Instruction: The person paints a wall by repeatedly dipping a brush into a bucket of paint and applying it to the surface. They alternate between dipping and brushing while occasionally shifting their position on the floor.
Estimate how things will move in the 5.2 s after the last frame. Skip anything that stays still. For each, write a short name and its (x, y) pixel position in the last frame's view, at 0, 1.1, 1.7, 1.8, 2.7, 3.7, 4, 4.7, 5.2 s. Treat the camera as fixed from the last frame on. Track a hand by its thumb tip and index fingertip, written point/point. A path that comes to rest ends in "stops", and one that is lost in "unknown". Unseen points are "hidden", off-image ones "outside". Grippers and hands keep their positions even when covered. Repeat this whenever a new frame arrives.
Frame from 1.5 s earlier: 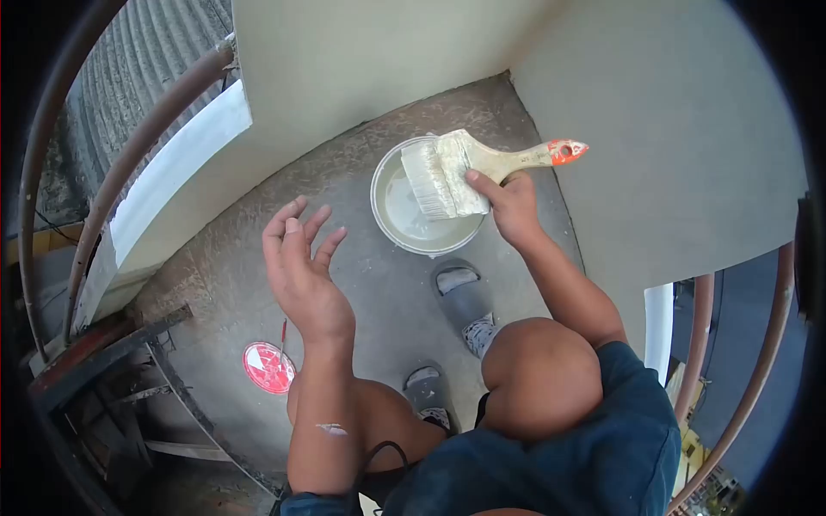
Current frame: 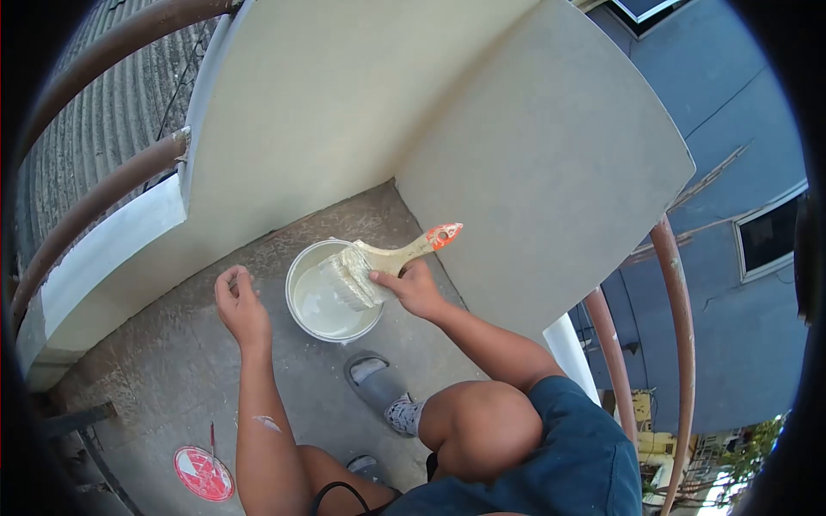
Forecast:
wide paintbrush with orange-tipped handle: (385, 262) (518, 42) (529, 37) (554, 24) (506, 68) (527, 87) (575, 69) (498, 116) (548, 8)
left hand: (241, 271)/(241, 268) (230, 256)/(233, 255) (216, 264)/(222, 262) (215, 264)/(219, 263) (213, 270)/(215, 272) (212, 275)/(214, 275) (216, 269)/(218, 270) (250, 264)/(246, 263) (195, 292)/(190, 290)
right hand: (371, 275)/(373, 269) (527, 46)/(530, 27) (538, 58)/(541, 61) (557, 31)/(566, 35) (501, 83)/(512, 85) (524, 102)/(534, 103) (558, 76)/(576, 87) (504, 128)/(511, 128) (538, 18)/(551, 25)

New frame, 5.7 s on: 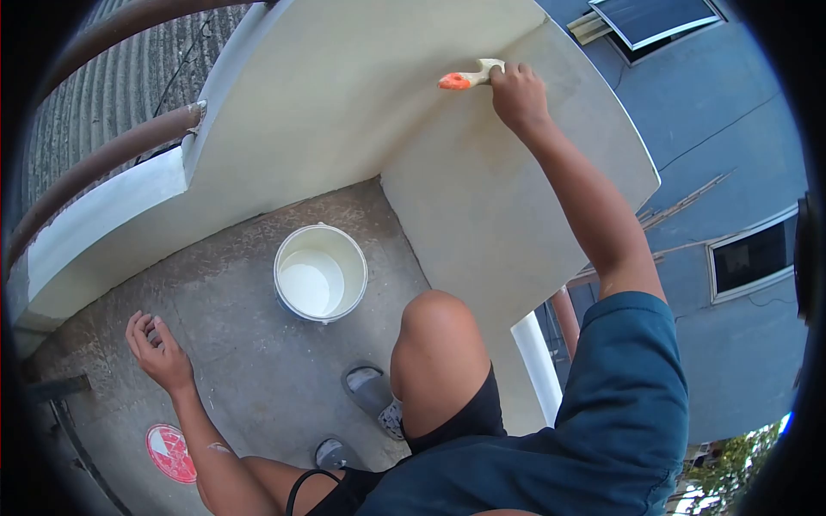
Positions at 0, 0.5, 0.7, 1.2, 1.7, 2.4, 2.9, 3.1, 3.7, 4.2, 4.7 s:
wide paintbrush with orange-tipped handle: (483, 75) (524, 34) (503, 64) (422, 134) (455, 108) (446, 100) (454, 88) (522, 39) (500, 50) (513, 59) (483, 69)
left hand: (152, 318)/(147, 315) (152, 329)/(147, 325) (159, 321)/(154, 317) (156, 325)/(152, 320) (170, 316)/(165, 308) (442, 418)/(451, 420) (311, 354)/(308, 342) (339, 308)/(342, 287) (315, 260)/(312, 246) (336, 257)/(334, 243) (302, 258)/(297, 244)
right hand: (499, 85)/(501, 83) (542, 43)/(542, 42) (520, 70)/(522, 69) (439, 140)/(438, 138) (463, 112)/(466, 112) (466, 105)/(464, 100) (473, 100)/(471, 98) (534, 51)/(536, 40) (508, 66)/(510, 59) (516, 72)/(520, 70) (496, 80)/(496, 73)

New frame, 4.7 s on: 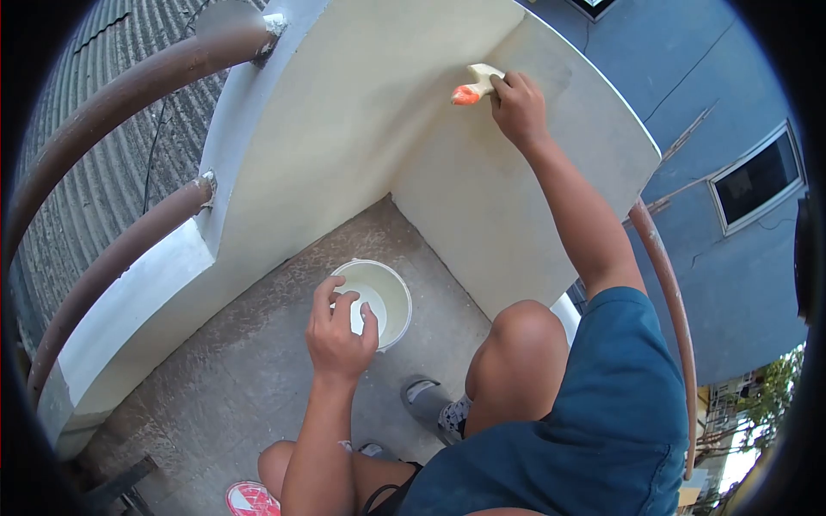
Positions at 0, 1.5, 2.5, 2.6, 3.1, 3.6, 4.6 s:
wide paintbrush with orange-tipped handle: (481, 83) (477, 107) (513, 75) (493, 95) (455, 127) (482, 105) (414, 219)
left hand: (363, 308)/(356, 298) (339, 320)/(334, 312) (336, 312)/(331, 304) (334, 315)/(331, 307) (304, 317)/(301, 312) (318, 315)/(313, 308) (299, 290)/(286, 292)
right hand: (496, 91)/(494, 84) (468, 109)/(486, 87) (504, 76)/(516, 59) (491, 94)/(504, 75) (445, 136)/(456, 120) (470, 108)/(481, 96) (408, 208)/(404, 216)

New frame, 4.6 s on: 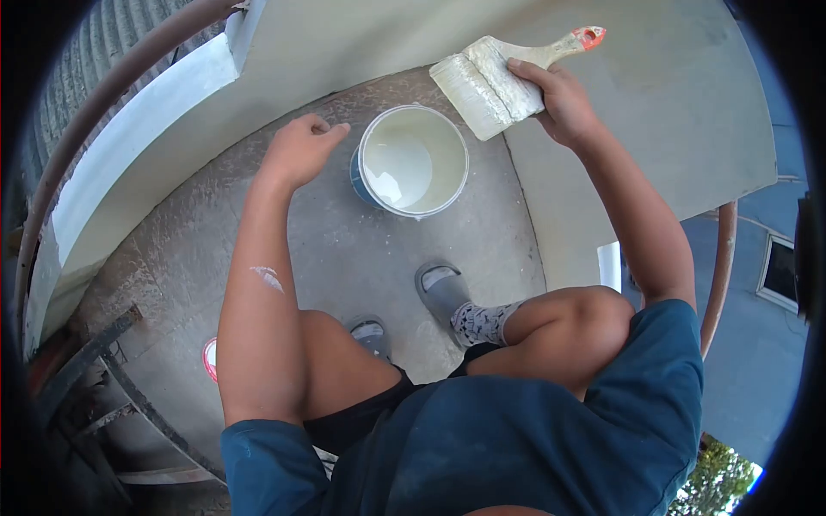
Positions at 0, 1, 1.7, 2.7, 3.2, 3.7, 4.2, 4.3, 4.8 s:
wide paintbrush with orange-tipped handle: (514, 75) (413, 149) (402, 152) (473, 132) (495, 127) (460, 151) (473, 144) (476, 139) (620, 82)
left hand: (338, 119)/(320, 120) (376, 177)/(364, 186) (381, 172)/(362, 186) (370, 179)/(338, 184) (359, 184)/(320, 183) (345, 183)/(309, 183) (343, 169)/(311, 174) (341, 171)/(310, 176) (332, 164)/(304, 175)
right hand: (513, 58)/(501, 68) (412, 161)/(411, 145) (403, 165)/(403, 151) (471, 134)/(466, 117) (481, 129)/(484, 106) (447, 159)/(444, 137) (459, 157)/(455, 141) (464, 153)/(456, 132) (610, 86)/(607, 79)

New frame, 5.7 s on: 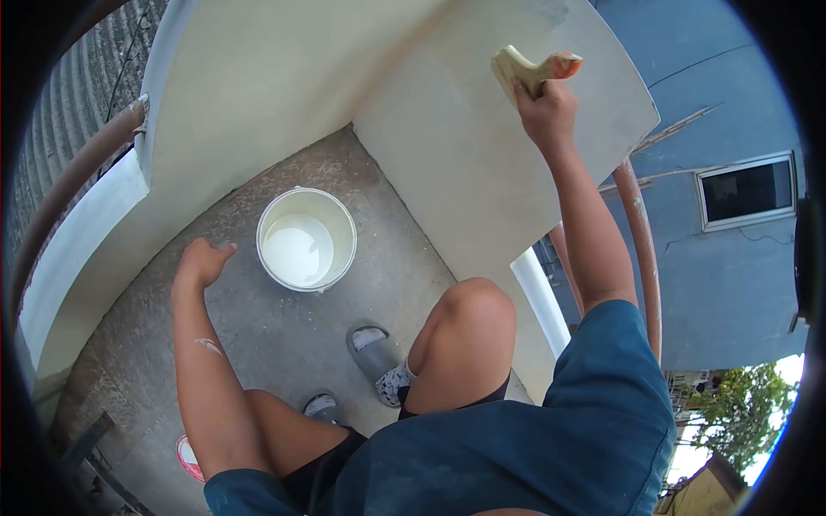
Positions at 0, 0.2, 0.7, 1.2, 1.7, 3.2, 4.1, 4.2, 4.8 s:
wide paintbrush with orange-tipped handle: (530, 74) (555, 62) (583, 93) (515, 69) (511, 75) (529, 33) (566, 66) (555, 73) (560, 106)
right hand: (516, 83)/(533, 91) (542, 70)/(559, 77) (564, 92)/(578, 92) (506, 77)/(518, 69) (507, 91)/(519, 84) (544, 40)/(533, 26) (573, 75)/(566, 54) (572, 83)/(565, 61) (566, 123)/(570, 107)

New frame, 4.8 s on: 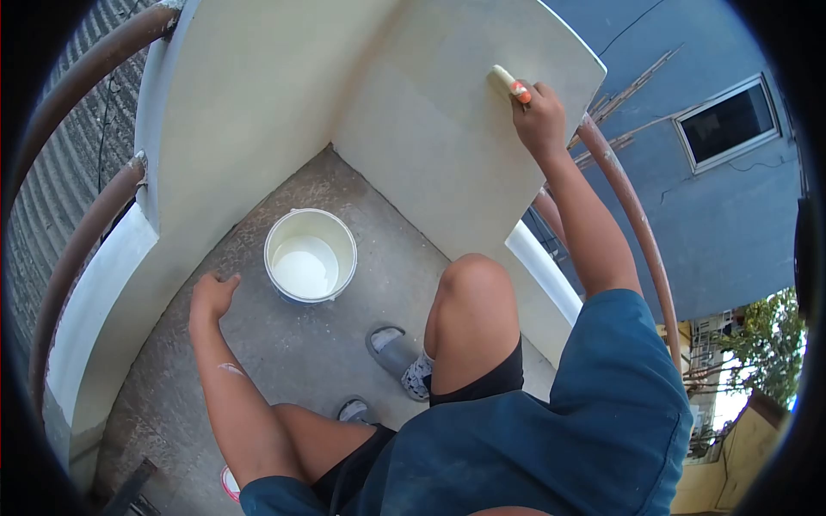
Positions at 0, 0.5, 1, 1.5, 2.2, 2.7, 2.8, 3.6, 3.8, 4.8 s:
wide paintbrush with orange-tipped handle: (507, 84) (466, 134) (431, 71) (473, 14) (566, 70) (542, 87) (505, 125) (546, 85) (529, 98) (484, 172)
left hand: (237, 277)/(221, 285) (244, 270)/(229, 275) (243, 272)/(226, 277) (238, 266)/(235, 268) (232, 278)/(228, 275) (231, 283)/(222, 287) (239, 280)/(224, 284) (240, 266)/(221, 272) stops
right hand: (517, 98)/(516, 83) (479, 143)/(477, 131) (439, 77)/(444, 78) (480, 25)/(487, 26) (553, 79)/(566, 75) (526, 97)/(546, 104) (504, 136)/(512, 127) (557, 96)/(551, 74) (542, 107)/(536, 86) (494, 177)/(490, 163)

